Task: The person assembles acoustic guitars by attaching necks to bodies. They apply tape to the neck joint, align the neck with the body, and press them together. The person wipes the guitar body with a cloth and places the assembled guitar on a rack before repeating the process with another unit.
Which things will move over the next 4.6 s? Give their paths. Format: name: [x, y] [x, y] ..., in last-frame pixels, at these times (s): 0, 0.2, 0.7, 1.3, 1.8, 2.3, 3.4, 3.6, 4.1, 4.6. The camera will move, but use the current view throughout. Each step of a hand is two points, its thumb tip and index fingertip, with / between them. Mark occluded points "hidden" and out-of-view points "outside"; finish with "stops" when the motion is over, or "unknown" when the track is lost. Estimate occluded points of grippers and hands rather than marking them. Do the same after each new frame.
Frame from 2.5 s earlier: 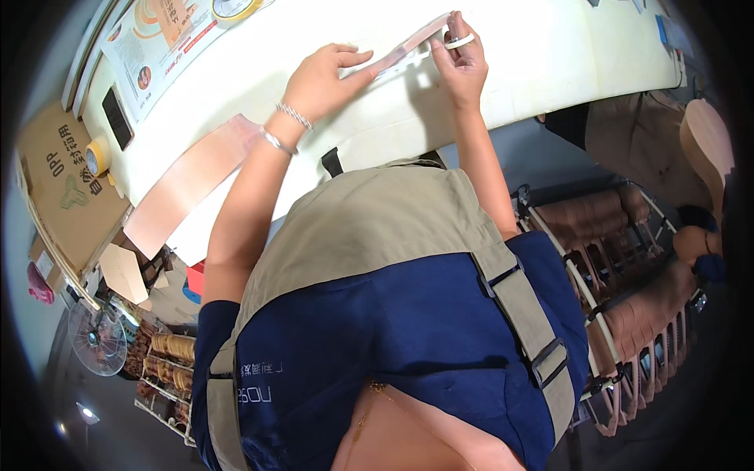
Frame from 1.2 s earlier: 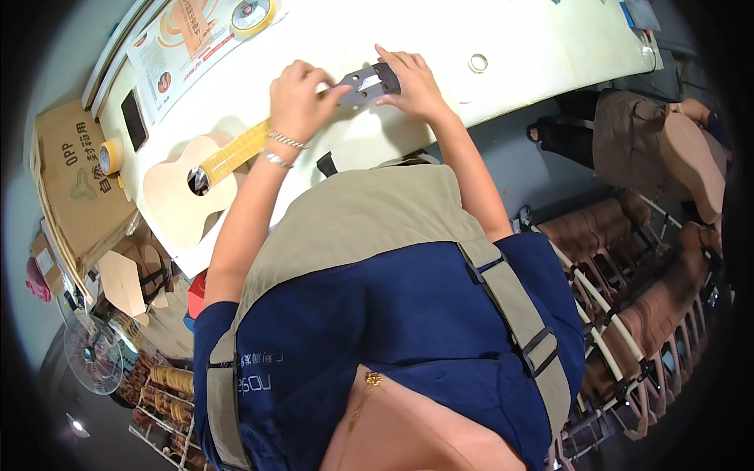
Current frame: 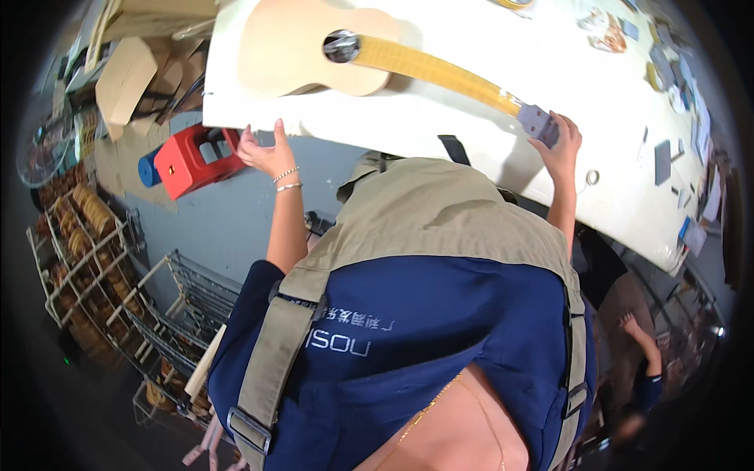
left hand: [281, 123]/[252, 128] [358, 84]/[345, 52] [358, 69]/[369, 38] [358, 81]/[364, 43] [353, 70]/[365, 37] [375, 69]/[389, 42] [415, 80]/[423, 57] [449, 90]/[453, 71] [499, 112]/[500, 96] [516, 91]/[502, 75]
right hand: [532, 142]/[552, 113] [517, 134]/[542, 103] [512, 130]/[538, 105] [515, 130]/[538, 106] [515, 130]/[538, 106] [512, 129]/[537, 106] [510, 126]/[535, 104] [509, 125]/[534, 102] [505, 122]/[531, 101] [503, 121]/[530, 99]

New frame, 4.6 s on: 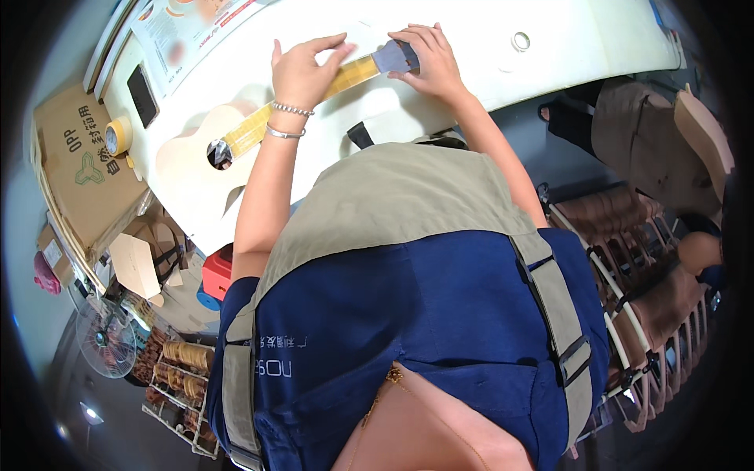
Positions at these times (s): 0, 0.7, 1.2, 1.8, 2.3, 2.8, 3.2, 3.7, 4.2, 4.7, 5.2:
small wooden guitar with taped fretboard: [247, 133] [249, 129] [253, 129] [256, 122] [260, 117] [266, 101] [375, 150] [489, 294] [503, 255] [512, 254] [504, 262]
left hand: [361, 50]/[344, 46] [319, 105]/[313, 65] [404, 86]/[366, 43] [295, 132]/[249, 109] [287, 151]/[253, 128] [187, 187]/[175, 187] [234, 160]/[249, 128] [419, 165]/[415, 159] [396, 169]/[389, 155] [363, 164]/[362, 159] [387, 191]/[383, 183]
right hand: [393, 73]/[393, 35] [394, 68]/[393, 33] [400, 68]/[396, 35] [402, 63]/[399, 30] [401, 62]/[402, 27] [362, 52]/[334, 61] [530, 261]/[516, 226] [516, 335]/[516, 339] [517, 263]/[524, 274] [523, 282]/[522, 289] [514, 293]/[514, 296]

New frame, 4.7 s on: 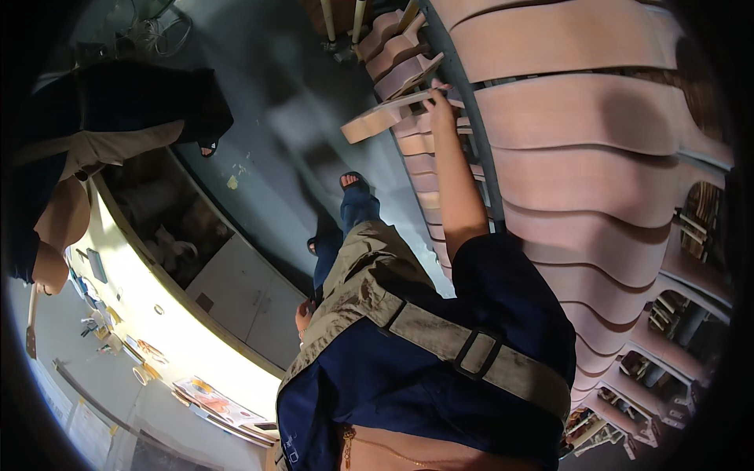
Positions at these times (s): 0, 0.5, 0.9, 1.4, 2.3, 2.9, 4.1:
small wooden guitar with taped fretboard: [389, 115] [422, 101] [419, 103] hidden hidden hidden hidden
second small wooden guitar with taped fretboard: [405, 74] [405, 74] [409, 72] [392, 83] [239, 377] [266, 411] [266, 411]
wide yellow tape roll: [199, 385] [199, 385] [199, 385] [199, 385] [199, 385] [199, 385] [170, 357]
left hand: [311, 304]/[310, 301] [314, 309]/[311, 306] [317, 310]/[314, 309] [310, 296]/[314, 292] [271, 406]/[269, 394] [229, 391]/[223, 395] [223, 387]/[220, 387]
right hand: [427, 90]/[441, 86] [470, 76]/[477, 72] [468, 51]/[477, 52] [384, 88]/[392, 85] [189, 310]/[201, 318] [220, 390]/[216, 385] [170, 356]/[172, 353]

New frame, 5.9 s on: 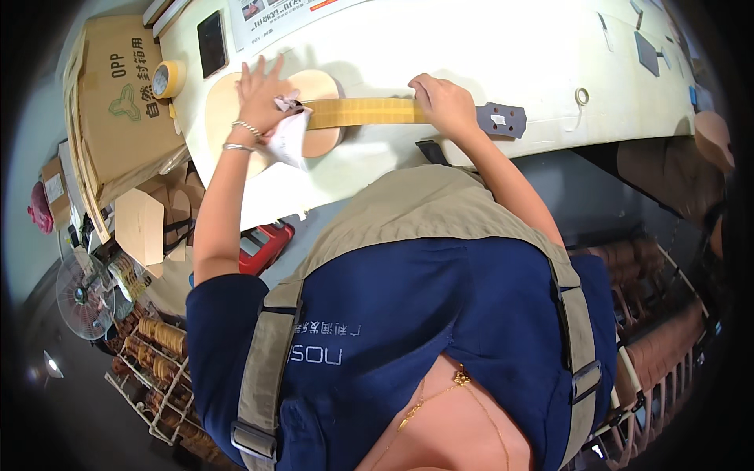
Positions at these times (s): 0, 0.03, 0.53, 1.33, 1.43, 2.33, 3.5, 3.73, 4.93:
second small wooden guitar with taped fretboard: [326, 113] [327, 113] [324, 112] [324, 111] [323, 112] [325, 112] [328, 112] [331, 108] [346, 102]
sheet of newspaper: [290, 133] [297, 132] [295, 126] [293, 114] [295, 115] [293, 116] [287, 116] stops
left hand: [292, 103]/[281, 63] [292, 101]/[283, 64] [293, 115]/[285, 72] [289, 110]/[276, 59] [292, 110]/[283, 60] [296, 125]/[297, 106] [493, 107]/[494, 101] [368, 83]/[370, 78] [383, 104]/[390, 79]
right hand: [417, 89]/[418, 89] [417, 89]/[418, 88] [417, 86]/[421, 89] [417, 87]/[421, 87] [418, 87]/[421, 88] [534, 110]/[528, 104] [487, 132]/[510, 95] [490, 132]/[510, 95] [572, 98]/[578, 99]

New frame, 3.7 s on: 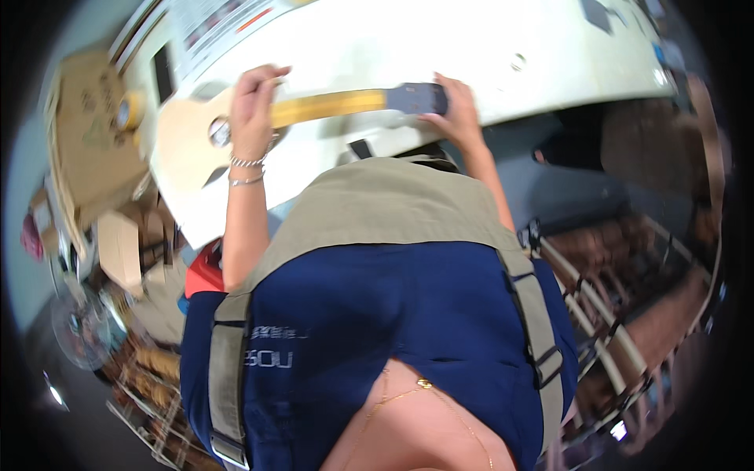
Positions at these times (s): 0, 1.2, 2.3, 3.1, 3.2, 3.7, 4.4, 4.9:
second small wooden guitar with taped fretboard: [259, 119] [257, 108] [368, 45] stops
small roll of thin white tape: [517, 61] [519, 63] [447, 66] [561, 82] [575, 72] [573, 72] [569, 72] [562, 70]
left hand: [273, 87]/[276, 82] [296, 105]/[301, 80] [337, 91]/[352, 101] [262, 120]/[264, 120] [242, 124]/[247, 123] [250, 113]/[255, 116] [245, 118]/[240, 116] [263, 130]/[259, 110]
right hand: [423, 116]/[436, 74] [510, 67]/[518, 66] [405, 84]/[426, 50] [536, 73]/[565, 58] [555, 66]/[579, 55] [553, 67]/[578, 59] [550, 68]/[575, 59] [542, 65]/[567, 57]

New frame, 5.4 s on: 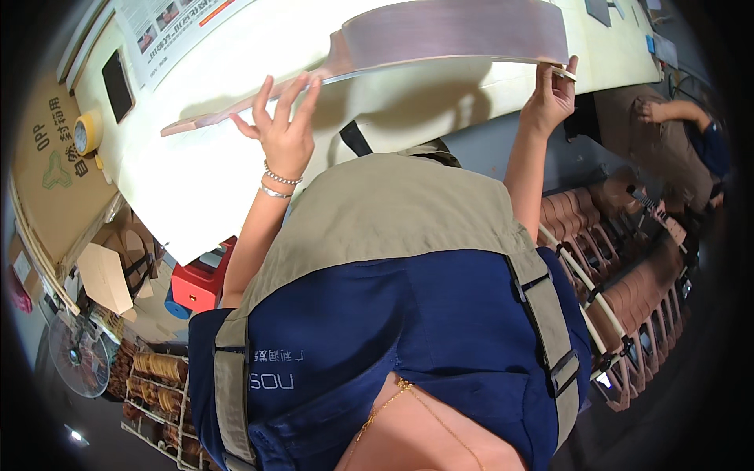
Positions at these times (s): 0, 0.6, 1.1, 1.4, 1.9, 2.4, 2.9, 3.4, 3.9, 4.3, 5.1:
second small wooden guitar with taped fretboard: [371, 45] [365, 41] [384, 26] outside [135, 64] [142, 72] [150, 62] [154, 50] [159, 55] [143, 28] [136, 90]
small roll of thin white tape: [564, 73] [549, 70] [521, 62] [632, 67] [646, 70] [670, 78] [687, 87] hidden hidden hidden [383, 34]
left hand: [301, 106]/[318, 82] [335, 92]/[351, 80] [455, 57]/outside unknown
right hand: [546, 66]/[572, 60] [534, 61]/[554, 55] [484, 49]/[528, 53] [568, 28]/[640, 48] unknown

